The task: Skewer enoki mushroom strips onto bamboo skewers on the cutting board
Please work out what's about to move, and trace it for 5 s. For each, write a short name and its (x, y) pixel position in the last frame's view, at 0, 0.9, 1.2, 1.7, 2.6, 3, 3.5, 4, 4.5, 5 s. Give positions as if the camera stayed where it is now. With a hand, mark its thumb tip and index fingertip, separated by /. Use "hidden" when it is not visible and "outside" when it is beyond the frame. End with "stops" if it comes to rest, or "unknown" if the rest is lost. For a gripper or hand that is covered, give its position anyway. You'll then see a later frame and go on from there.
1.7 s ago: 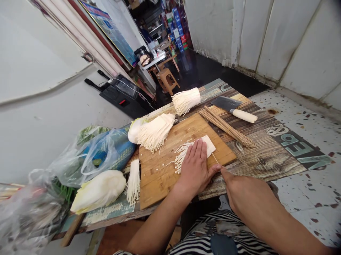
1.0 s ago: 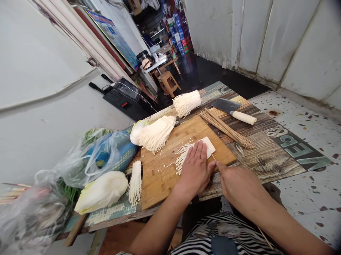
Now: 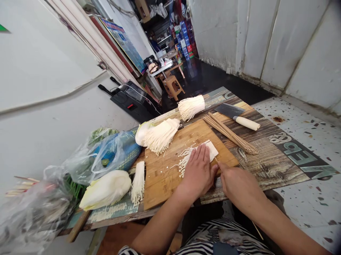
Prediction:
bamboo skewer: (217, 161) (221, 166) (221, 165) (221, 165) (223, 167) (223, 168) (225, 167) (222, 167) (220, 165) (221, 151)
left hand: (217, 164)/(208, 147) (215, 161)/(206, 144) (215, 161)/(208, 145) (214, 161)/(208, 145) (214, 162)/(209, 146) (214, 162)/(209, 147) (215, 161)/(208, 147) (215, 162)/(209, 147) (214, 161)/(209, 147) (197, 154)/(188, 136)
right hand: (224, 171)/(221, 169) (236, 189)/(225, 173) (235, 190)/(226, 173) (235, 183)/(223, 172) (239, 187)/(227, 174) (238, 186)/(227, 173) (242, 185)/(228, 173) (234, 181)/(223, 173) (230, 177)/(222, 170) (228, 164)/(222, 155)

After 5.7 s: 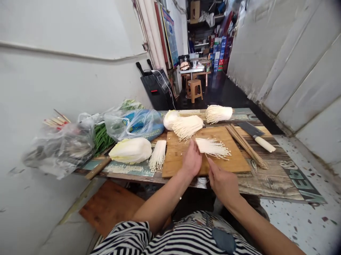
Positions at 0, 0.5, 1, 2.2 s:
flat enoki mushroom strip: (211, 147) (210, 149) (166, 139) (152, 141)
bamboo skewer: (207, 157) (211, 164) (193, 142) (191, 145)
left hand: (192, 139)/(203, 135) (199, 146)/(196, 136) (167, 167)/(144, 150) (180, 140)/(181, 132)
right hand: (212, 169)/(208, 159) (218, 173)/(216, 164) (193, 157)/(192, 147) (216, 159)/(215, 157)

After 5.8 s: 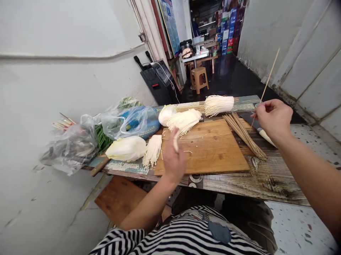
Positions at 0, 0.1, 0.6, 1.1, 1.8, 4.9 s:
flat enoki mushroom strip: (176, 142) (200, 146) (213, 154) (213, 151) (214, 152) hidden
bamboo skewer: (266, 85) (261, 98) (239, 182) (231, 184) stops
left hand: (179, 140)/(177, 127) (201, 147)/(203, 135) (215, 164)/(216, 148) (214, 158)/(212, 144) (216, 155)/(213, 143) unknown
right hand: (259, 107)/(255, 108) (259, 115)/(256, 116) (253, 212)/(247, 195) (255, 229)/(246, 206) (254, 225)/(246, 201) (254, 227)/(243, 206)

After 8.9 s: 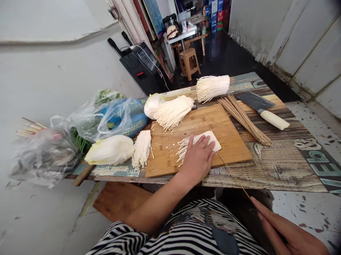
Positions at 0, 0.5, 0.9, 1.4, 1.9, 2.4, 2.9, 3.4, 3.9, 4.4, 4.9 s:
bamboo skewer: (234, 175) (233, 174) (233, 174) (231, 173) (229, 172) (226, 170) (227, 171) (227, 169) (224, 166) (222, 162) (221, 162)
right hand: (264, 222)/(252, 200) (263, 220)/(255, 199) (261, 220)/(253, 198) (257, 219)/(250, 196) (254, 214)/(242, 193) (248, 203)/(236, 188) (249, 203)/(239, 186) (249, 200)/(236, 183) (242, 192)/(230, 179) (238, 187)/(224, 174) (235, 181)/(223, 172)

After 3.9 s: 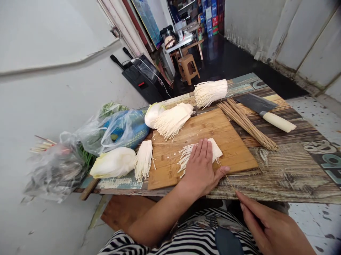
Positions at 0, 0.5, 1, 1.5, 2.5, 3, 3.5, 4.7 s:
flat enoki mushroom strip: (213, 150) (213, 150) (213, 150) (212, 149) (176, 155) (112, 165) (123, 165) (117, 160)
bamboo skewer: (226, 177) (224, 173) (224, 172) (220, 167) (191, 161) (127, 165) (136, 149) (179, 139)
right hand: (248, 206)/(234, 191) (244, 200)/(227, 186) (239, 194)/(227, 183) (232, 185)/(223, 176) (200, 178)/(199, 163) (138, 182)/(137, 165) (140, 156)/(148, 151) (197, 137)/(200, 134)

